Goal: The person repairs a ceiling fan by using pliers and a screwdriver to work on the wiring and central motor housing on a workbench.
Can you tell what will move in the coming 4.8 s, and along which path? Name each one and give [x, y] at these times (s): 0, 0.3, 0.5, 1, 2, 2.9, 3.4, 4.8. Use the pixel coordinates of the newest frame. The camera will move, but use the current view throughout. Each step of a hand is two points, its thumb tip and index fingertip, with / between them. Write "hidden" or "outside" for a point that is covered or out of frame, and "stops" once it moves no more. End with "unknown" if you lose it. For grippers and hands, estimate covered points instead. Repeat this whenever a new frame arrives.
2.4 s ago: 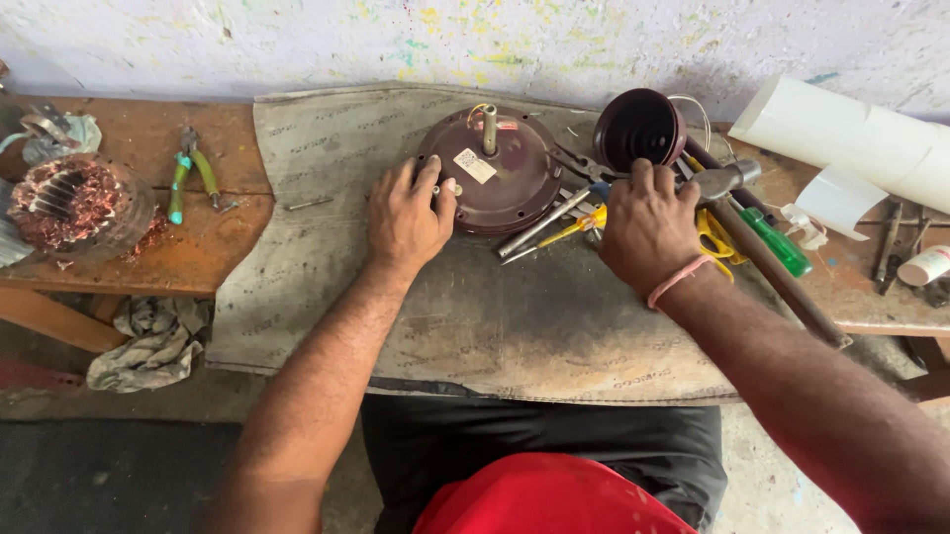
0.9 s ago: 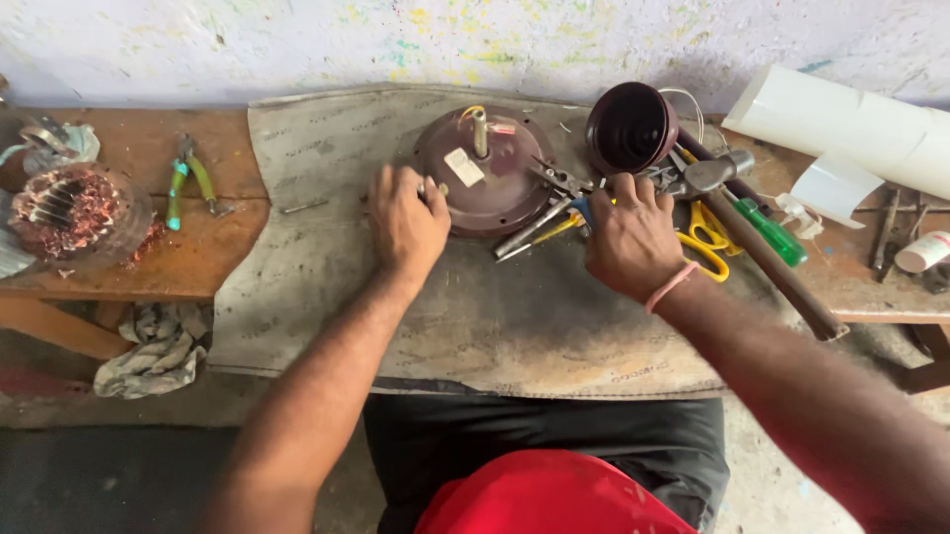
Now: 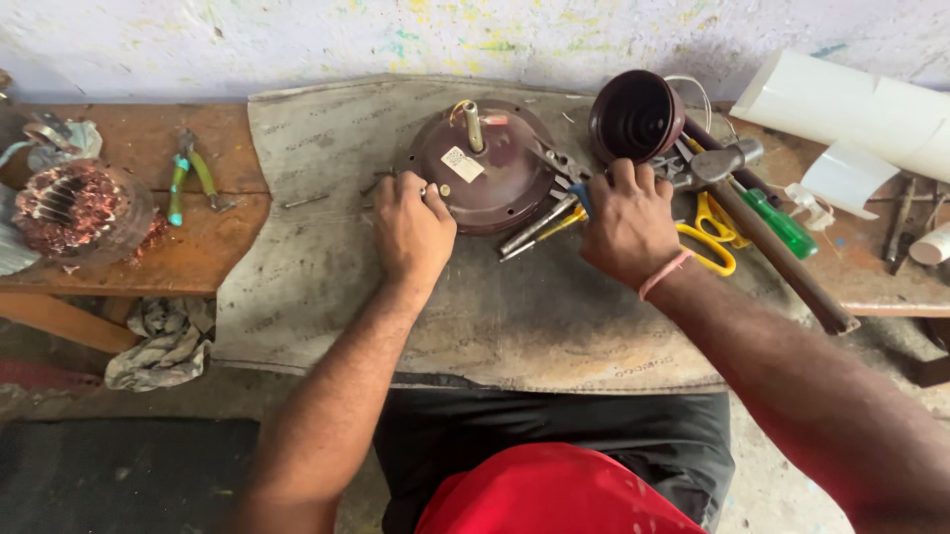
maroon fan motor housing: [481, 166] [504, 156] [485, 163] [497, 159] [483, 168] [503, 162] stops
blue-handled long-nose pliers: [573, 181] [561, 194] [579, 190] [555, 197] [580, 180] [544, 207] [668, 169] [680, 183]
long steel bolt: [423, 191] [435, 123] [432, 124] [426, 126] hidden [439, 115] [486, 107] [486, 107]
left hand: [434, 188]/[424, 191] [447, 119]/[443, 118] [429, 162]/[420, 163] [438, 124]/[429, 124] [437, 187]/[421, 189] [451, 119]/[441, 115] [521, 215]/[522, 191] [479, 208]/[468, 209]
right hand: [598, 227]/[598, 197] [598, 216]/[583, 193] [607, 227]/[596, 191] [593, 219]/[574, 189] [596, 230]/[601, 196] [586, 224]/[568, 201] [661, 208]/[672, 189] [671, 222]/[687, 197]

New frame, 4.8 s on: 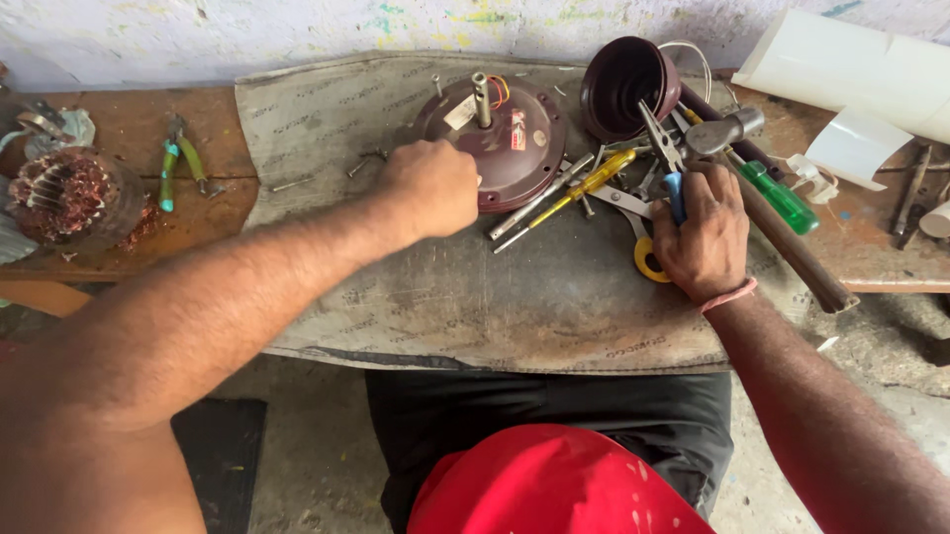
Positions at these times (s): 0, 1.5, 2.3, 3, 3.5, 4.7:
left hand: [463, 196]/[453, 196] [461, 188]/[421, 195] [452, 193]/[430, 182] [452, 184]/[452, 160] [438, 178]/[414, 172] [431, 167]/[409, 170]

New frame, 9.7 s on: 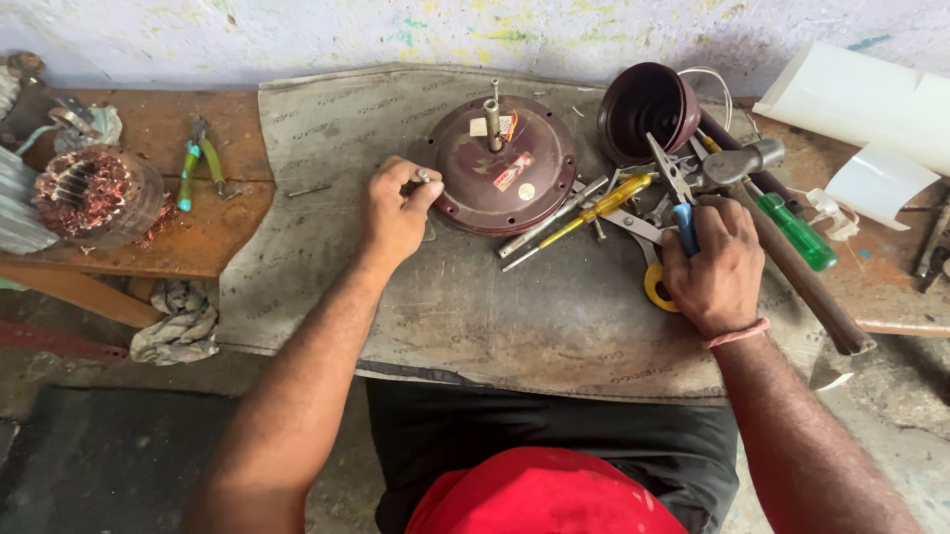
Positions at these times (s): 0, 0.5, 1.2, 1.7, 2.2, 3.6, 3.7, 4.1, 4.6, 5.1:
blue-handled long-nose pliers: [680, 194] [683, 194] [680, 196] [685, 197] [687, 195] [668, 211] [668, 212] [671, 210] [682, 233] [682, 233]
steel bolt with nut: [422, 177] [425, 171] [420, 176] [428, 175] [426, 170] [420, 176] [421, 171] [426, 169] [432, 175] [521, 173]
left hand: [439, 184]/[431, 181] [446, 181]/[424, 181] [439, 186]/[435, 180] [446, 182]/[431, 179] [446, 179]/[428, 178] [436, 186]/[430, 180] [444, 179]/[422, 182] [443, 182]/[435, 178] [447, 181]/[435, 179] [536, 206]/[526, 181]
right hand: [669, 234]/[690, 215] [671, 234]/[690, 214] [672, 234]/[690, 216] [673, 234]/[691, 216] [673, 234]/[694, 218] [672, 240]/[691, 219] [671, 238]/[691, 220] [674, 232]/[693, 216] [631, 253]/[641, 227] [547, 189]/[552, 166]

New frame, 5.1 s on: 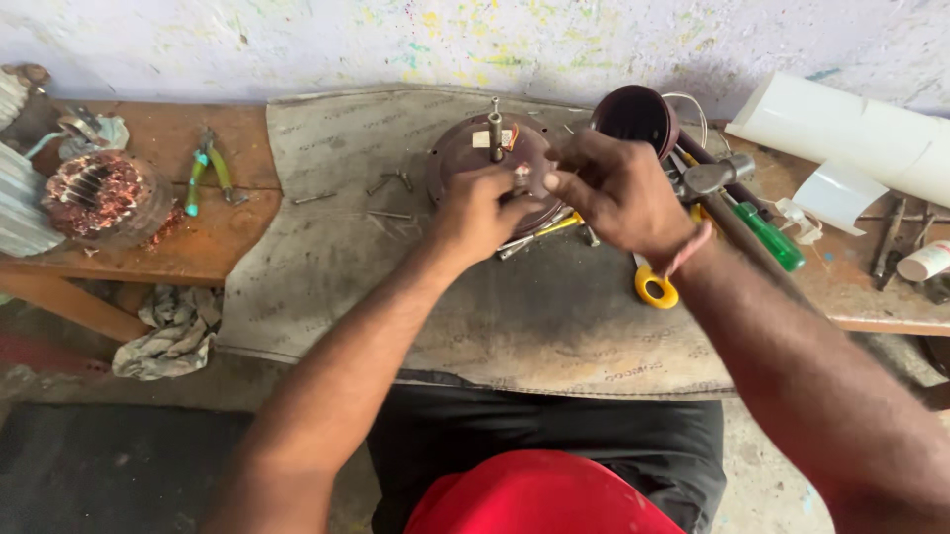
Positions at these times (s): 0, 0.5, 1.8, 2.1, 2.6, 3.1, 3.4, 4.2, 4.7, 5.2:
steel bolt with nut: [522, 175] [562, 162] [552, 178] stops
left hand: [536, 204]/[527, 182] [578, 175]/[572, 148] [447, 144]/[449, 128] stops
right hand: [549, 184]/[552, 165] [573, 160]/[570, 150] [552, 175]/[568, 167] [540, 175]/[562, 164] [532, 176]/[565, 168] [539, 176]/[580, 166] [544, 176]/[590, 176] [517, 166]/[545, 163] [540, 173]/[565, 166] [548, 173]/[589, 182]

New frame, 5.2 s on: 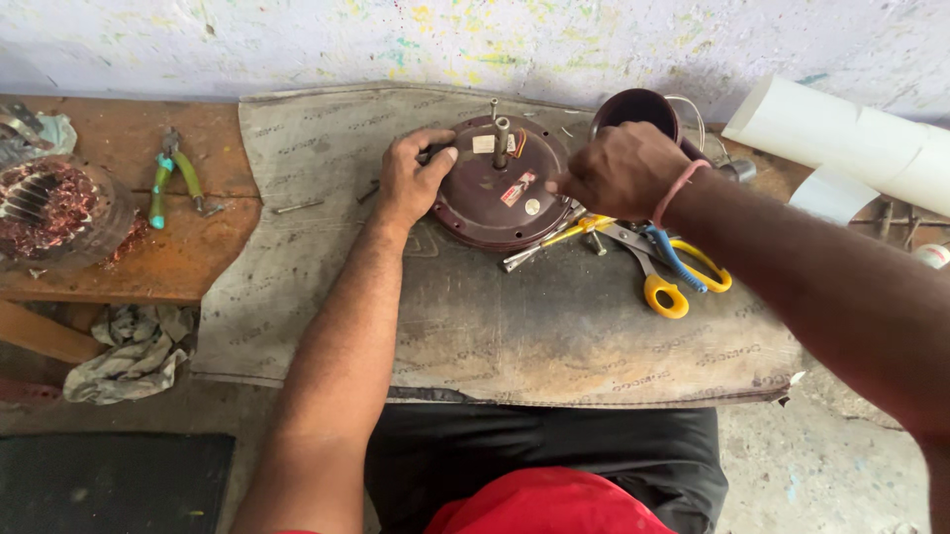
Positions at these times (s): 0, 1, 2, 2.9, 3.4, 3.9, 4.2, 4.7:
right hand: [564, 183]/[604, 192] [561, 181]/[593, 183] [557, 189]/[574, 172] [569, 191]/[612, 194] [549, 180]/[579, 174] [555, 187]/[577, 178] [559, 191]/[573, 175] [558, 186]/[568, 172]

